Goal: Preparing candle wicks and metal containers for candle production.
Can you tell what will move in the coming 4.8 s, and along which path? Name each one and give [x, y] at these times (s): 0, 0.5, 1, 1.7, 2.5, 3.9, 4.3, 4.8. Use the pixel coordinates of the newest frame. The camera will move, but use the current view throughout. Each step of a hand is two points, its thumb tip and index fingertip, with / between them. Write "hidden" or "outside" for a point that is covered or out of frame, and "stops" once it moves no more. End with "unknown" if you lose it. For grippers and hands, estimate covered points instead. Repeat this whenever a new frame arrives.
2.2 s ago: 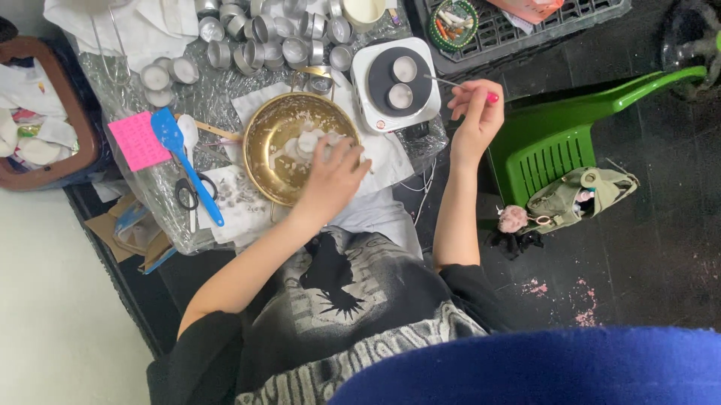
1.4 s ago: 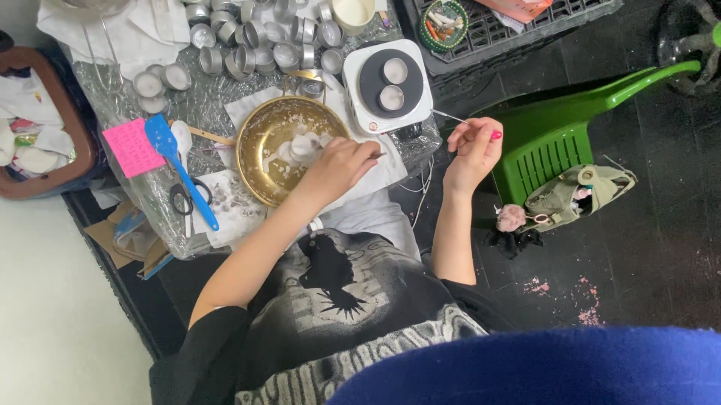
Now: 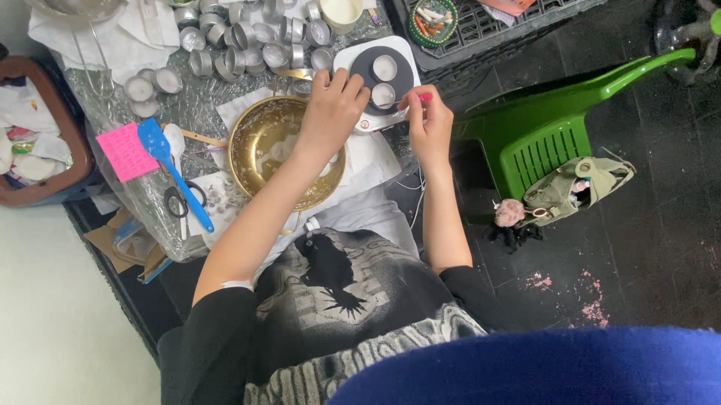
pink-handled metal pick: [410, 100] [413, 102] [407, 101] [410, 88] [419, 96] [420, 103] [427, 96] [408, 67]
metal tweezers: hidden [366, 118] [374, 128] [349, 142] [325, 162] stops
left hand: [358, 101]/[358, 95] [364, 111]/[362, 102] [379, 132]/[372, 129] [356, 146]/[349, 139] [333, 160]/[328, 154] stops
right hand: [412, 92]/[407, 98] [416, 90]/[410, 93] [408, 91]/[404, 94] [409, 82]/[410, 83] [421, 87]/[420, 89] [428, 95]/[422, 104] [436, 88]/[430, 95] [413, 60]/[408, 67]

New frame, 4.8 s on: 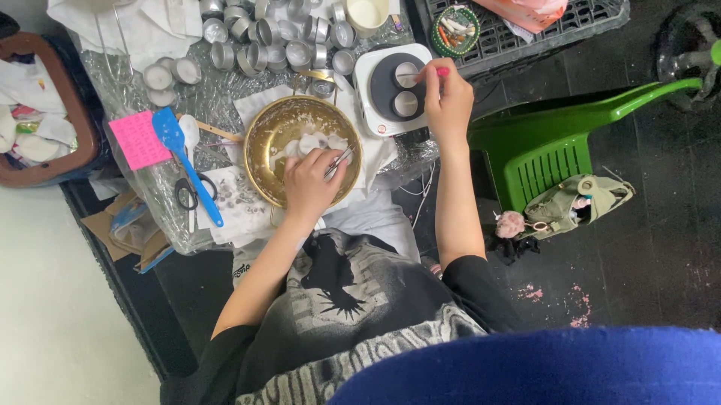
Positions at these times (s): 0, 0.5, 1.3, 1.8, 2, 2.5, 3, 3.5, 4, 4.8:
right hand: [431, 67]/[426, 73] [437, 64]/[430, 70] [438, 65]/[431, 74] [437, 63]/[433, 71] [442, 62]/[435, 69] [435, 66]/[431, 74] [435, 66]/[431, 72] [437, 65]/[432, 75] [436, 66]/[433, 74] [446, 63]/[437, 68]

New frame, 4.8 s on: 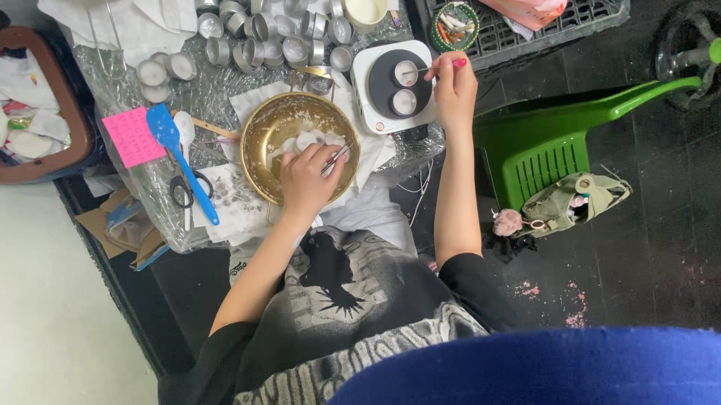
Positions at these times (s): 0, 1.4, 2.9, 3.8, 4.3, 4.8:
pink-handled metal pick: [436, 68] [434, 106] [437, 103] [435, 104] [432, 69] [423, 70]
metal tweezers: [337, 156] [337, 159] [388, 108] [370, 114] [322, 158] [326, 159]
left hand: [342, 157]/[338, 151] [344, 157]/[339, 152] [380, 111]/[385, 104] [370, 121]/[369, 112] [324, 165]/[323, 152] [329, 166]/[329, 154]
right hand: [447, 56]/[437, 62] [441, 99]/[435, 105] [444, 97]/[437, 102] [441, 97]/[434, 102] [438, 63]/[431, 65] [429, 67]/[422, 68]

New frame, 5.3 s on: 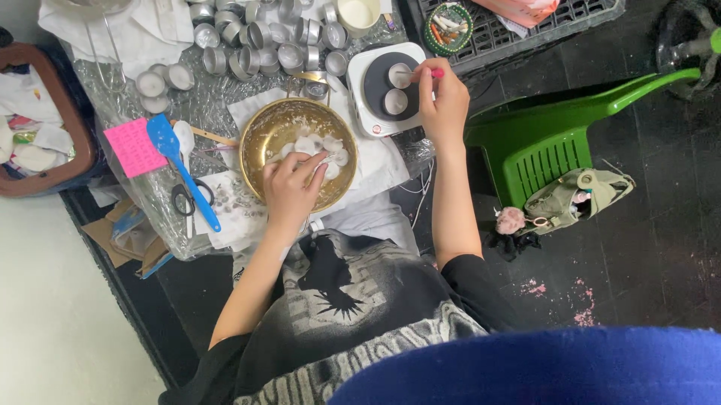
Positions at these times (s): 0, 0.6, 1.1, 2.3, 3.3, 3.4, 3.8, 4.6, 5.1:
pink-handled metal pick: [420, 73] [423, 82] [427, 86] [432, 96] [430, 83] [430, 84] [421, 81] [429, 76] [425, 76]
right hand: [426, 68]/[419, 71] [430, 84]/[425, 82] [434, 90]/[428, 87] [444, 104]/[438, 105] [438, 78]/[427, 85] [435, 78]/[425, 88] [427, 74]/[417, 87] [436, 66]/[427, 84] [434, 64]/[422, 83]

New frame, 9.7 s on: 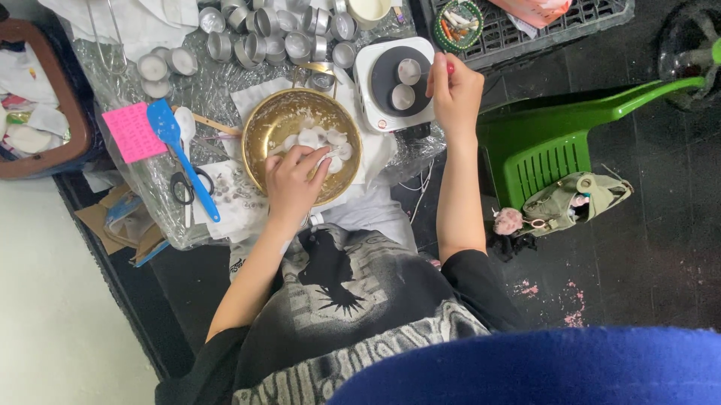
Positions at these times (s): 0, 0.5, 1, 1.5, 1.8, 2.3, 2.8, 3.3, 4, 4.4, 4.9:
pink-handled metal pick: [431, 73] [440, 71] [430, 96] [430, 97] [430, 100] [437, 106] [427, 75] [426, 76] [435, 70] stops
right hand: [439, 54]/[432, 79] [453, 58]/[440, 81] [443, 85]/[430, 103] [440, 90]/[429, 107] [442, 97]/[431, 111] [451, 100]/[437, 114] [436, 66]/[427, 82] [436, 66]/[428, 83] [448, 59]/[438, 78] [443, 55]/[433, 77] [445, 50]/[432, 74]

